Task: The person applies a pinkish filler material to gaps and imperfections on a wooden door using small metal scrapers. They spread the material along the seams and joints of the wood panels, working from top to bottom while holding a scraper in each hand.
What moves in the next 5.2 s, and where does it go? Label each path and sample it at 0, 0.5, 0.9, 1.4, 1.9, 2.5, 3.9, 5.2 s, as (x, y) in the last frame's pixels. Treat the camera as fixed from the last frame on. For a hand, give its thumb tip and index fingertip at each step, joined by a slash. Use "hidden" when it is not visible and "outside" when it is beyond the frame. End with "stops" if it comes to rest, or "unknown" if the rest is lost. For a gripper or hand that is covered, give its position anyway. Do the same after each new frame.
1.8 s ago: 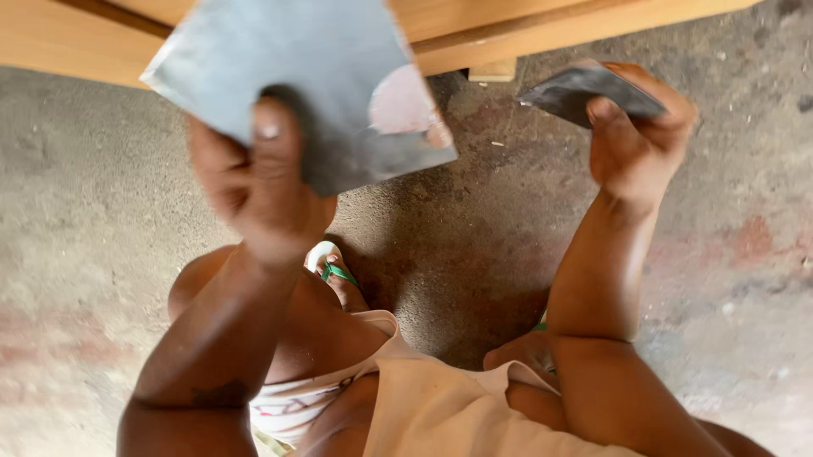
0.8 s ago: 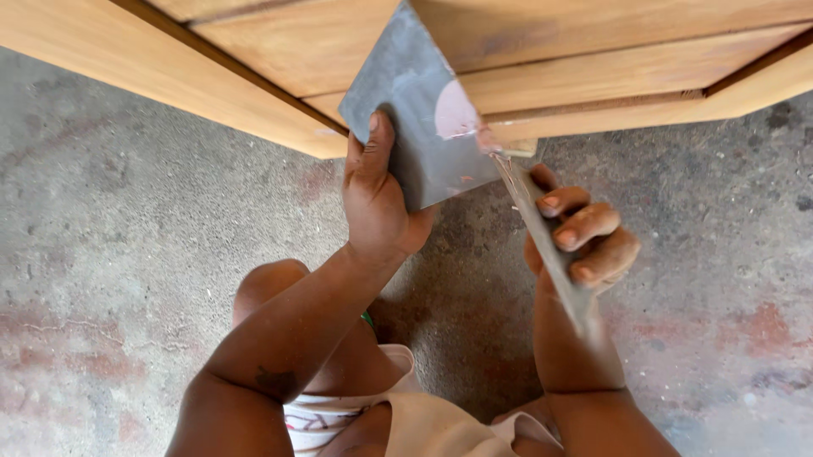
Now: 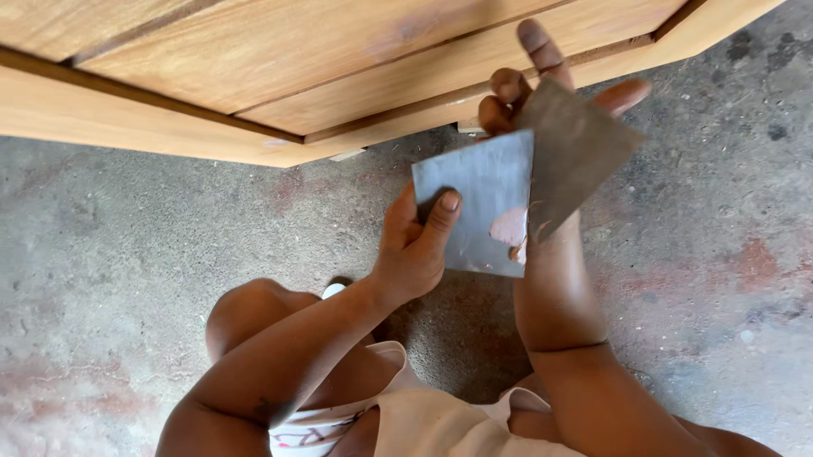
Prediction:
large metal scraper with pink filler blob: (475, 203) (346, 132) (357, 141) (277, 154) (333, 154) (352, 145) (341, 138) (337, 146)
small dark metal scraper: (574, 155) (529, 130) (440, 179) (498, 133) (573, 100) (645, 78) hidden hidden
left hand: (449, 199)/(458, 187) (314, 163)/(320, 137) (343, 179)/(339, 143) (251, 206)/(271, 159) (305, 186)/(312, 145) (322, 172)/(332, 147) (310, 151)/(316, 125) (301, 161)/(312, 131)
right hand: (640, 90)/(524, 45) (529, 138)/(532, 127) (417, 197)/(420, 183) (508, 134)/(515, 124) (597, 97)/(611, 69) (661, 77)/(676, 56) unknown

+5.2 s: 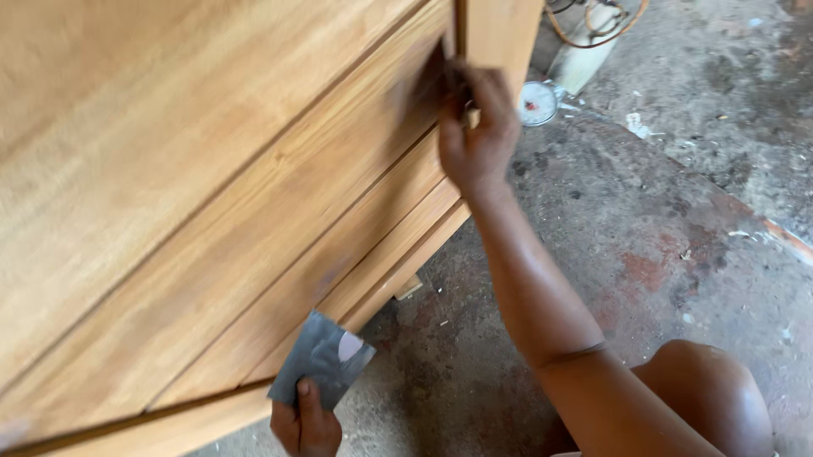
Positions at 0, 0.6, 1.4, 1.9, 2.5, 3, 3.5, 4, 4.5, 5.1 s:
large metal scraper with pink filler blob: (320, 361) (258, 430) outside outside outside outside outside outside outside outside
small dark metal scraper: (455, 76) (360, 210) (248, 275) (299, 218) (409, 130) (207, 286) (206, 333) (204, 378) outside outside
left hand: (302, 382)/(301, 360) outside/(237, 431) outside outside outside outside outside outside outside outside
right hand: (460, 93)/(453, 59) (373, 212)/(361, 193) (268, 278)/(254, 259) (308, 231)/(298, 210) (388, 105)/(386, 129) (209, 301)/(195, 278) (445, 98)/(445, 93) (226, 372)/(196, 351) outside outside/(311, 436)

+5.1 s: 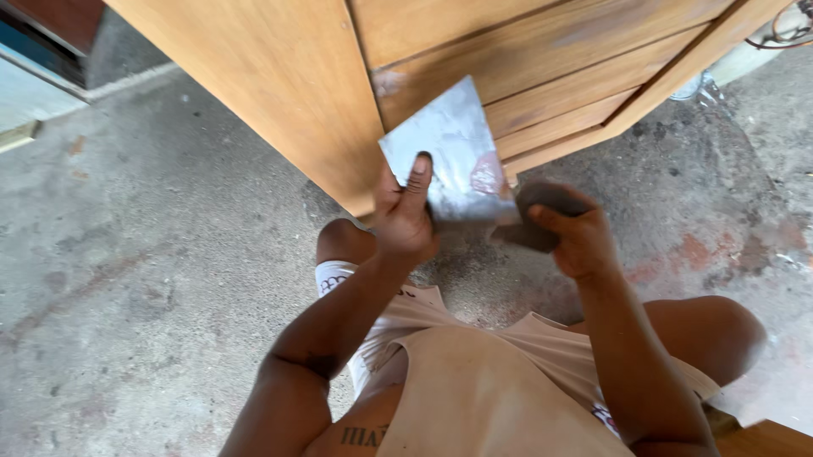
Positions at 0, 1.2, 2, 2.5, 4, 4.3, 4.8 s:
large metal scraper with pink filler blob: (451, 155) (402, 177) (344, 208) (342, 211) (357, 208) (371, 208) (414, 213)
small dark metal scraper: (536, 218) (446, 154) (463, 36) (421, 41) outside (623, 1) (498, 185)
left hand: (425, 162)/(437, 147) (389, 197)/(391, 168) (330, 226)/(333, 210) (326, 229)/(329, 214) (338, 213)/(349, 207) (347, 216)/(356, 200) (381, 204)/(391, 175)
right hand: (540, 208)/(542, 195) (446, 164)/(443, 164) (450, 26)/(456, 6) (405, 25)/(414, 18) outside outside (483, 161)/(494, 134)

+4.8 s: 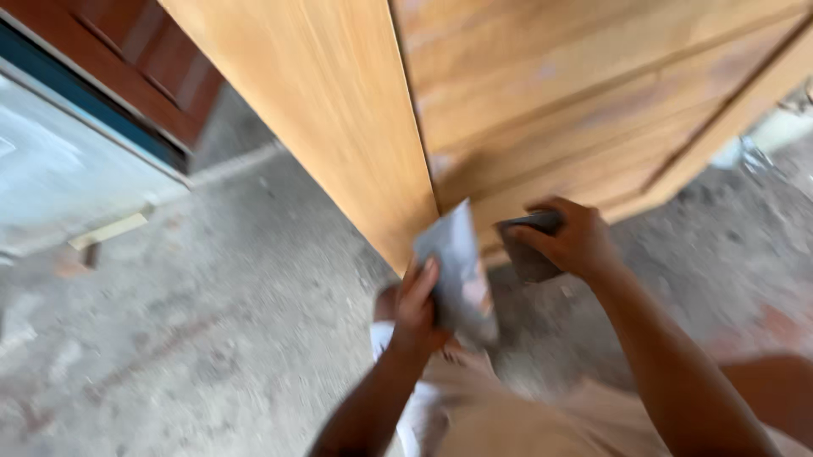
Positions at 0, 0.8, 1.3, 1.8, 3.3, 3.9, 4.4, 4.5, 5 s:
large metal scraper with pink filler blob: (457, 270) (387, 279) (406, 275) (488, 278) (411, 267) (422, 248) (507, 263) (548, 279) (434, 217)
small dark metal scraper: (531, 245) (429, 118) (562, 81) (548, 251) (481, 79) (527, 223) (624, 233) (630, 218) (567, 243)
left hand: (428, 263)/(436, 238) (365, 276)/(367, 255) (383, 270)/(387, 248) (456, 260)/(465, 241) (385, 262)/(395, 242) (400, 256)/(402, 232) (482, 250)/(488, 238) (517, 257)/(521, 237) (413, 235)/(410, 211)
right hand: (516, 224)/(524, 202) (430, 109)/(446, 127) (570, 57)/(585, 65) (567, 225)/(533, 190) (459, 101)/(438, 88) (528, 238)/(523, 207) (626, 216)/(596, 192) (656, 171)/(594, 153) (554, 248)/(554, 236)

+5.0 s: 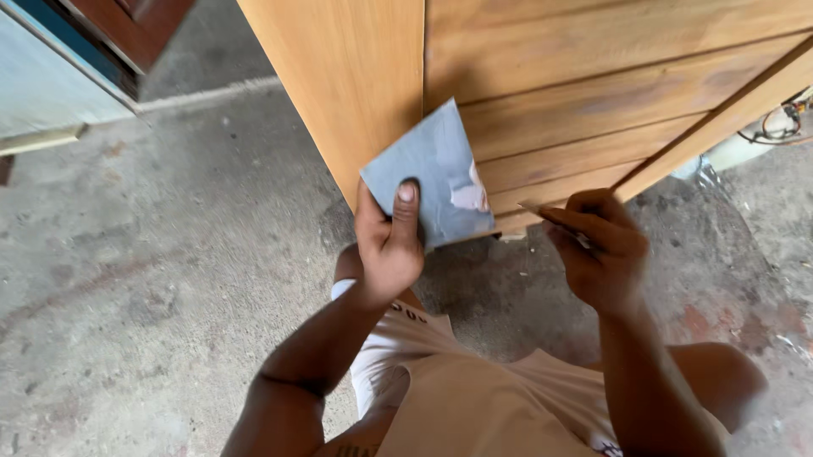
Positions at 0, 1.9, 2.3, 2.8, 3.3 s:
large metal scraper with pink filler blob: (432, 178) (286, 202) (343, 208) (538, 274) (617, 239)
small dark metal scraper: (559, 225) outside (455, 222) (668, 258) (670, 241)
left hand: (408, 193)/(406, 168) (258, 222)/(260, 200) (317, 239)/(315, 210) (512, 259)/(519, 252) (588, 227)/(594, 215)
right hand: (545, 228)/(547, 216) outside (449, 229)/(442, 202) (686, 219)/(645, 203) (656, 238)/(647, 230)

